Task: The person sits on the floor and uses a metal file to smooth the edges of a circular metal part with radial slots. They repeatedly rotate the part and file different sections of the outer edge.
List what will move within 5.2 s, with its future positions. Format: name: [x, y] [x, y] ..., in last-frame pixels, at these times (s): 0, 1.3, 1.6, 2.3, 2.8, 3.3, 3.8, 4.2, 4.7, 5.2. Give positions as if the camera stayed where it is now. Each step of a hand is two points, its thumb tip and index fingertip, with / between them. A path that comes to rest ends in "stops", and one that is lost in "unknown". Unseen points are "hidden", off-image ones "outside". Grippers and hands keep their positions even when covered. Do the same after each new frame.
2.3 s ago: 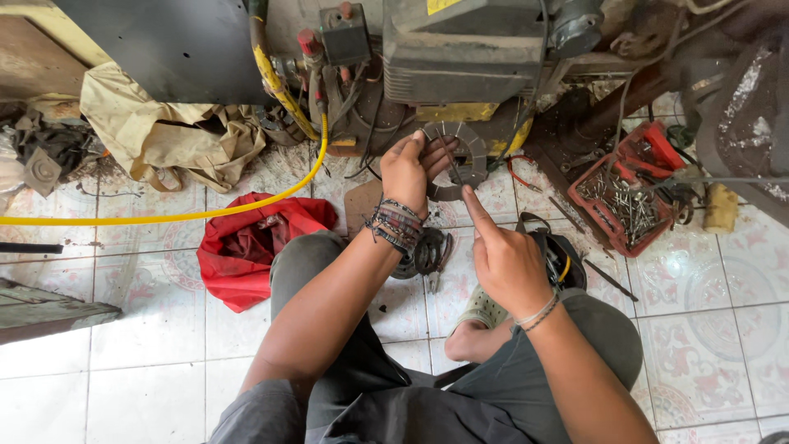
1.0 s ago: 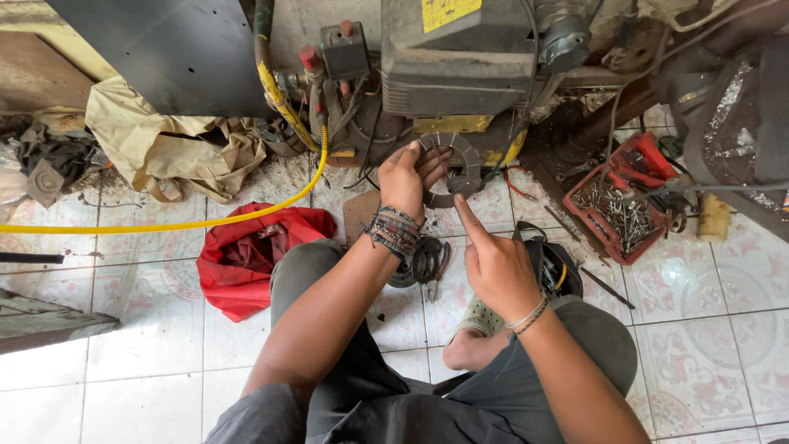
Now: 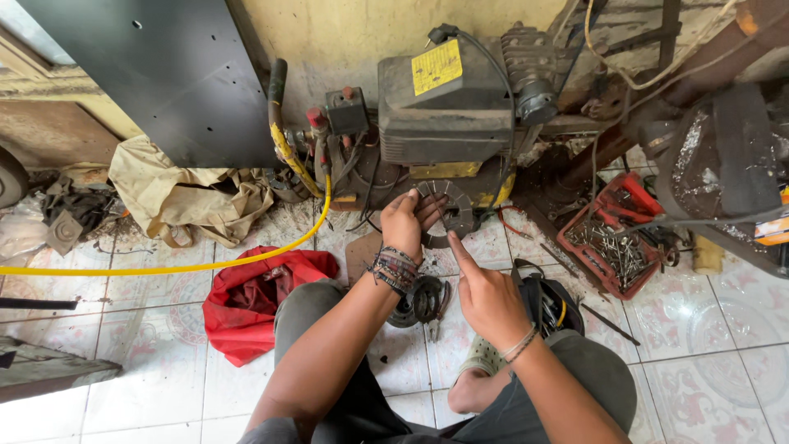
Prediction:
hacksaw blade with orange patch: [450, 233] [452, 230] [452, 231] [451, 232] [451, 231] [452, 229] [452, 231] [453, 231] [455, 229] [483, 229]
right hand: [469, 278]/[447, 232] [472, 276]/[451, 231] [472, 278]/[450, 232] [469, 277]/[449, 233] [469, 275]/[448, 232] [473, 274]/[450, 229] [474, 279]/[451, 235] [472, 277]/[451, 233] [473, 275]/[452, 231] [490, 263]/[482, 220]

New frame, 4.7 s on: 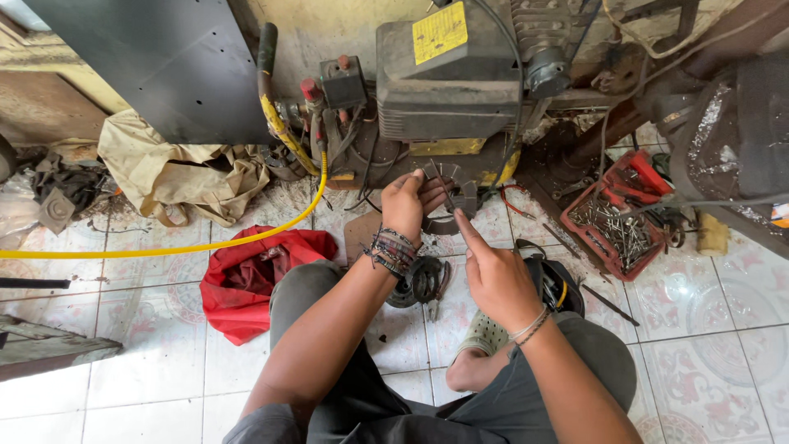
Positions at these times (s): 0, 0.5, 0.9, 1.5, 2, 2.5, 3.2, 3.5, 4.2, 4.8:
slotted metal ring (clutch plate): [444, 197] [443, 196] [441, 191] [452, 183] [444, 184] [438, 185] [436, 185] [437, 186] [438, 190] [444, 196]
hacksaw blade with orange patch: [456, 210] [486, 210] [505, 209] [520, 207] [464, 210] [459, 213] [457, 214] [456, 214] [452, 214] [450, 207]
left hand: [421, 170]/[430, 172] [421, 168]/[434, 170] [424, 167]/[437, 164] [447, 173]/[459, 161] [416, 161]/[427, 157] [412, 160]/[422, 157] [413, 160]/[423, 158] [413, 160]/[424, 158] [412, 165]/[422, 162] [420, 172]/[427, 169]
right hand: [474, 257]/[453, 211] [493, 245]/[485, 201] [506, 238]/[510, 197] [513, 240]/[528, 200] [480, 251]/[464, 209] [477, 258]/[457, 213] [475, 259]/[453, 214] [475, 259]/[453, 215] [474, 261]/[449, 215] [471, 255]/[448, 210]

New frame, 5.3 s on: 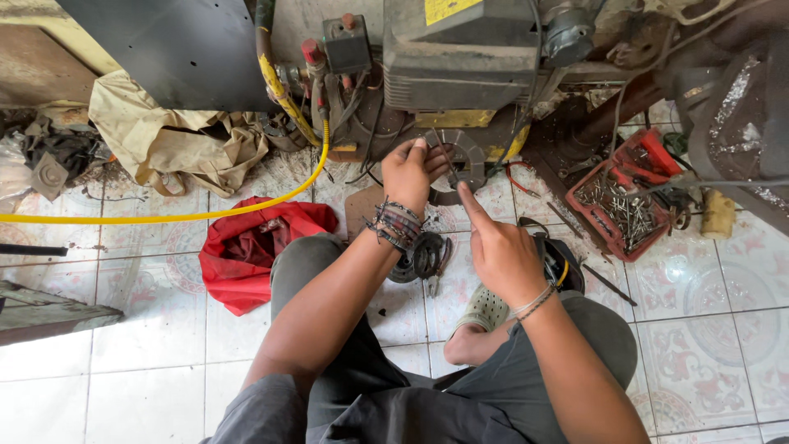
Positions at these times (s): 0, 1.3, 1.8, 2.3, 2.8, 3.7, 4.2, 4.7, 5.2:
slotted metal ring (clutch plate): [448, 166] [459, 164] [461, 165] [472, 202] [500, 142] [485, 178] [527, 144] [544, 148] [644, 139]
hacksaw blade with orange patch: [460, 181] [543, 178] [511, 196] [510, 162] [557, 146] [538, 156] [587, 146] [590, 171] [410, 161]
left hand: [422, 140]/[429, 139] [440, 138]/[453, 134] [442, 140]/[454, 139] [478, 161]/[477, 172] [463, 164]/[458, 164] [456, 157]/[452, 131] [483, 169]/[460, 165] [499, 207]/[500, 203] [398, 175]/[393, 178]
right hand: [481, 231]/[458, 183] [536, 200]/[557, 160] [507, 202]/[494, 180] [487, 183]/[493, 196] [529, 166]/[512, 165] [507, 150]/[504, 142] [571, 144]/[545, 148] [589, 146]/[564, 144] [639, 157]/[647, 155]

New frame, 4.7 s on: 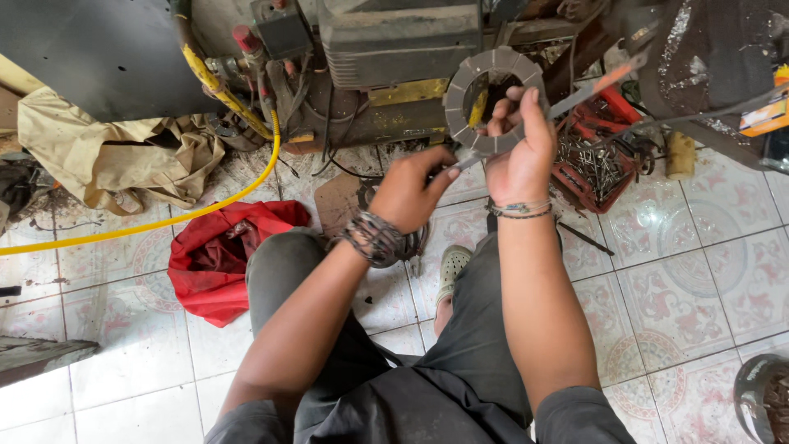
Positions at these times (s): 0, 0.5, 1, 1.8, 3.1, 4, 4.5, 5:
slotted metal ring (clutch plate): [494, 101] [591, 76] [532, 77] [499, 89] [503, 93] [477, 104] [483, 101] [506, 93]
hacksaw blade with orange patch: [542, 117] [361, 135] [385, 145] [426, 161] [388, 160] [403, 158] [403, 152] [389, 153]
left hand: [459, 169]/[460, 165] [350, 150]/[347, 156] [390, 154]/[366, 181] [424, 173]/[418, 184] [415, 144]/[397, 169] [418, 143]/[404, 170] [417, 143]/[404, 169] [407, 144]/[400, 156]
right hand: [538, 92]/[514, 94] [588, 95]/[596, 92] [526, 105]/[536, 73] [502, 116]/[498, 110] [510, 111]/[509, 100] [487, 119]/[486, 112] [492, 118]/[490, 110] [517, 109]/[516, 101]

